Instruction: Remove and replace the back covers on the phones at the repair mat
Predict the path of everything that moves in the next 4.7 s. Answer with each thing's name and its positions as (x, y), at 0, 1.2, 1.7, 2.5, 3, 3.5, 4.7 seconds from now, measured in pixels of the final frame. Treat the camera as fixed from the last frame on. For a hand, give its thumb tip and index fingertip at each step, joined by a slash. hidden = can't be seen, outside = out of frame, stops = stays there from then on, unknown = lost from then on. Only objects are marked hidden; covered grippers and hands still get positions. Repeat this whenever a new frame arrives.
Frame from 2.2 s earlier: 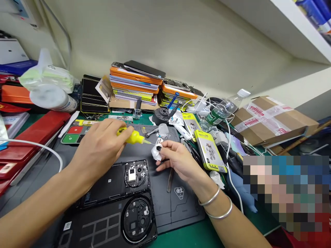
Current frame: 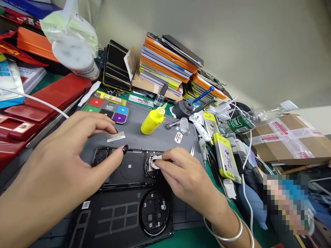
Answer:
white cleaning wipe: (156, 162) (183, 152) (194, 160) (190, 162) (193, 167) (193, 166) (187, 234)
metal tweezers: (186, 180) (186, 180) (186, 180) (228, 193) (270, 206) (213, 168) outside
right hand: (163, 164)/(156, 165) (190, 151)/(182, 151) (204, 159)/(198, 150) (211, 166)/(207, 172) (265, 192)/(251, 191) (202, 161)/(203, 164) unknown

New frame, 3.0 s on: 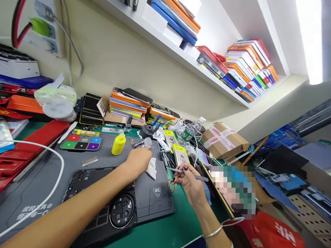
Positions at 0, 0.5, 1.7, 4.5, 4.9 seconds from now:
white cleaning wipe: (152, 168) (149, 166) (145, 212) outside (146, 200)
metal tweezers: (187, 174) (162, 163) (182, 215) hidden hidden
left hand: (152, 162)/(150, 156) (125, 158)/(126, 159) (148, 209)/(145, 204) outside (144, 184)/(138, 194)
right hand: (183, 167)/(180, 170) (154, 161)/(155, 163) (177, 202)/(175, 211) unknown

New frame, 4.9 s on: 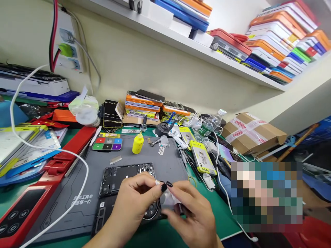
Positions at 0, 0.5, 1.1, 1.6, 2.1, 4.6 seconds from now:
white cleaning wipe: (168, 198) (160, 151) (158, 157) (158, 157) (157, 157) (147, 171)
metal tweezers: hidden (167, 153) (170, 160) (169, 160) (169, 160) hidden
left hand: (165, 183)/(160, 192) (138, 148)/(134, 137) (130, 147)/(136, 144) stops
right hand: (168, 206)/(168, 187) (163, 152)/(162, 155) (163, 159)/(160, 162) (162, 159)/(160, 162) (163, 159)/(160, 162) (155, 169)/(152, 172)

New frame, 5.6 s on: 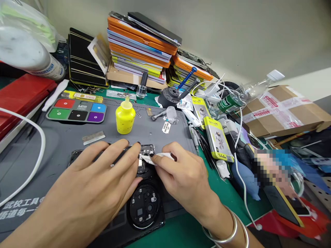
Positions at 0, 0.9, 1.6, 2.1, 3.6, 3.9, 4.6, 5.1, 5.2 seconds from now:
white cleaning wipe: (150, 158) (151, 158) (154, 159) (155, 157) (171, 144) (149, 151) (116, 148) (131, 159) (132, 158)
metal tweezers: hidden hidden hidden hidden hidden hidden (181, 140) (149, 160) (148, 160)
left hand: (135, 175)/(138, 162) (139, 177)/(140, 161) (139, 181)/(139, 161) (134, 185)/(136, 165) unknown
right hand: (157, 158)/(152, 160) (158, 157)/(153, 160) (163, 157)/(157, 156) (165, 157)/(159, 157) (179, 148)/(173, 149) (163, 154)/(157, 153) (190, 144)/(185, 143) (157, 159)/(151, 160) (158, 159)/(152, 161)

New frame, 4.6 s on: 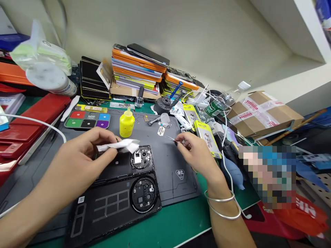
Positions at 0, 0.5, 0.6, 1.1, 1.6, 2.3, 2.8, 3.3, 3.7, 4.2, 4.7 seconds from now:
white cleaning wipe: (122, 145) (133, 155) (134, 154) (134, 156) (133, 153) (142, 143) (152, 140) (144, 151) (141, 153) (139, 153) (140, 148)
metal tweezers: (173, 140) (147, 156) (147, 157) (148, 158) (148, 156) (160, 145) (166, 142) (162, 149) (158, 155) (150, 156) (152, 153)
left hand: (121, 148)/(118, 142) (131, 161)/(133, 157) (130, 160)/(134, 157) (128, 158)/(133, 154) (127, 156)/(133, 150) (119, 149)/(121, 135) unknown
right hand: (181, 143)/(177, 142) (154, 155)/(149, 156) (154, 155)/(150, 157) (156, 155)/(151, 161) (155, 158)/(151, 162) (168, 148)/(163, 150) (174, 144)/(171, 145) (158, 154)/(153, 160) (164, 155)/(160, 157) (155, 155)/(152, 160) (157, 154)/(153, 160)

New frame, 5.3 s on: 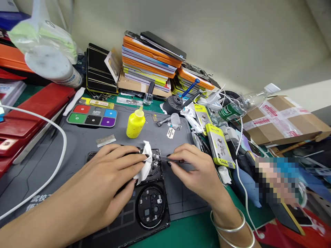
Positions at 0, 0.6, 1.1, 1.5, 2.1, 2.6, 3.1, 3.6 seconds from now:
white cleaning wipe: (145, 163) (145, 164) (151, 155) stops
metal tweezers: (168, 159) (157, 162) (157, 163) (157, 163) hidden hidden hidden hidden
left hand: (135, 177)/(149, 169) (138, 172)/(146, 168) (142, 158)/(148, 157) (145, 159)/(151, 158) (147, 161)/(150, 158) (146, 162)/(150, 160) (148, 162)/(150, 161) (145, 159)/(150, 159)
right hand: (171, 160)/(168, 161) (166, 163)/(161, 165) (165, 163)/(160, 166) (163, 163)/(158, 169) (164, 164)/(160, 170) stops

